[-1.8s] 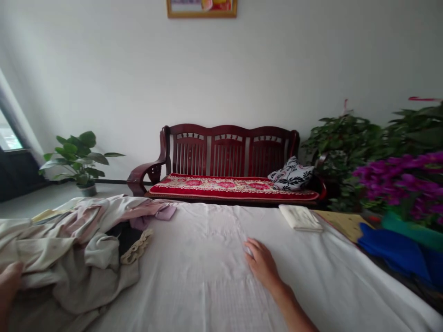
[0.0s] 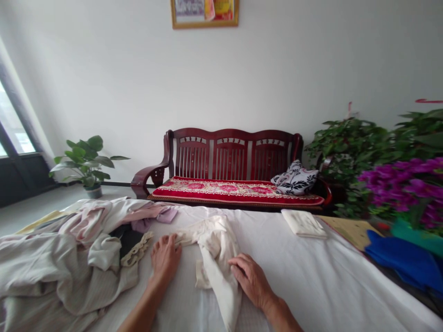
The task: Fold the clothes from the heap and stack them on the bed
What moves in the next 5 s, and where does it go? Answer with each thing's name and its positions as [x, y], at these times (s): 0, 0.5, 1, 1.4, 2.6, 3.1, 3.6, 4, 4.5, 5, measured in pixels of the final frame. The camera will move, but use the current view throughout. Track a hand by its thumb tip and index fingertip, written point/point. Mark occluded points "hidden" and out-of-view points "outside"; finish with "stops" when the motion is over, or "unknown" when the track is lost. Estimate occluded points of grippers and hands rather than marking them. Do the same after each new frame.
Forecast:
cream baby shirt with purple collar: [218, 255] [222, 261] [228, 265] [233, 258] [235, 260] [233, 262] [232, 262] [233, 263] [232, 262] [220, 251]
left hand: [177, 244]/[175, 235] [211, 242]/[210, 245] [229, 262]/[233, 261] [210, 254]/[209, 246] [160, 236]/[162, 235] [190, 240]/[198, 233] [201, 245]/[205, 238] [202, 241]/[204, 240] [200, 232]/[198, 237] [182, 216]/[178, 220]
right hand: [233, 265]/[227, 265] [237, 266]/[235, 246] [244, 261]/[238, 250] [270, 242]/[270, 242] [289, 242]/[287, 240] [290, 241]/[289, 241] [273, 247]/[273, 262] [278, 224]/[275, 224] unknown

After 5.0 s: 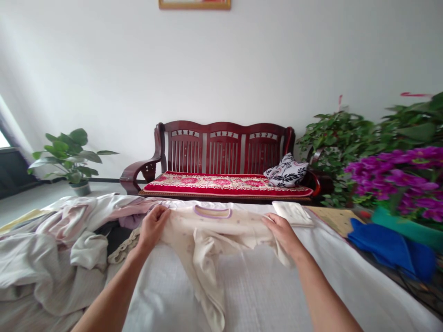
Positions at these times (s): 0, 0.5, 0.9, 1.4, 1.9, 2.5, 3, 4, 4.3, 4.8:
cream baby shirt with purple collar: [210, 244] [203, 245] [201, 245] [206, 254] [208, 262] [209, 258] [209, 256] [210, 263] stops
left hand: [171, 211]/[168, 215] [181, 220]/[181, 224] [186, 270]/[183, 274] [168, 264]/[169, 260] [179, 226]/[180, 229] [183, 216]/[181, 218] [183, 223]/[188, 215] [178, 301]/[190, 289] [163, 289]/[176, 266] [160, 296]/[176, 279]
right hand: [261, 218]/[261, 223] [246, 219]/[241, 218] unknown

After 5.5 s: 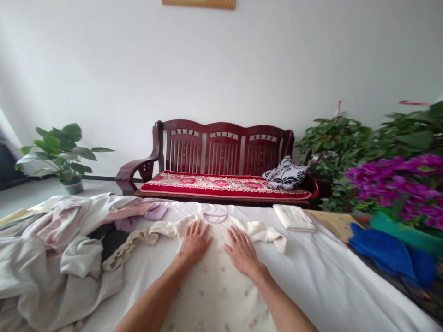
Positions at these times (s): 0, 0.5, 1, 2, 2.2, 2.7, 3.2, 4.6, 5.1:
cream baby shirt with purple collar: [217, 269] [219, 270] [220, 270] [219, 271] [218, 271] [219, 271] [213, 270] [209, 269] [208, 266]
left hand: [210, 237]/[208, 225] [208, 236]/[206, 224] [207, 236]/[206, 224] [207, 236]/[205, 224] [207, 236]/[205, 224] [207, 235]/[206, 224] [195, 237]/[203, 226] [140, 226]/[147, 221] [152, 222]/[157, 218]
right hand: [226, 245]/[227, 230] [272, 238]/[268, 224] [287, 240]/[283, 237] [242, 227]/[245, 218] [250, 233]/[253, 225] [294, 244]/[301, 238] [230, 246]/[228, 234] stops

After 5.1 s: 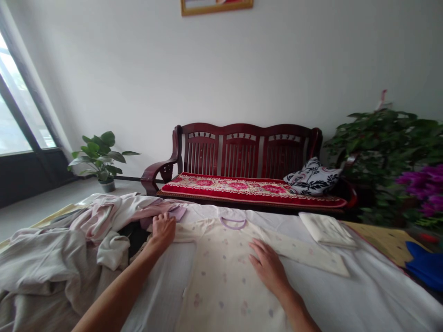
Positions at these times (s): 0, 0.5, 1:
left hand: [172, 223]/[177, 220] [208, 234]/[202, 223] [161, 237]/[159, 224]

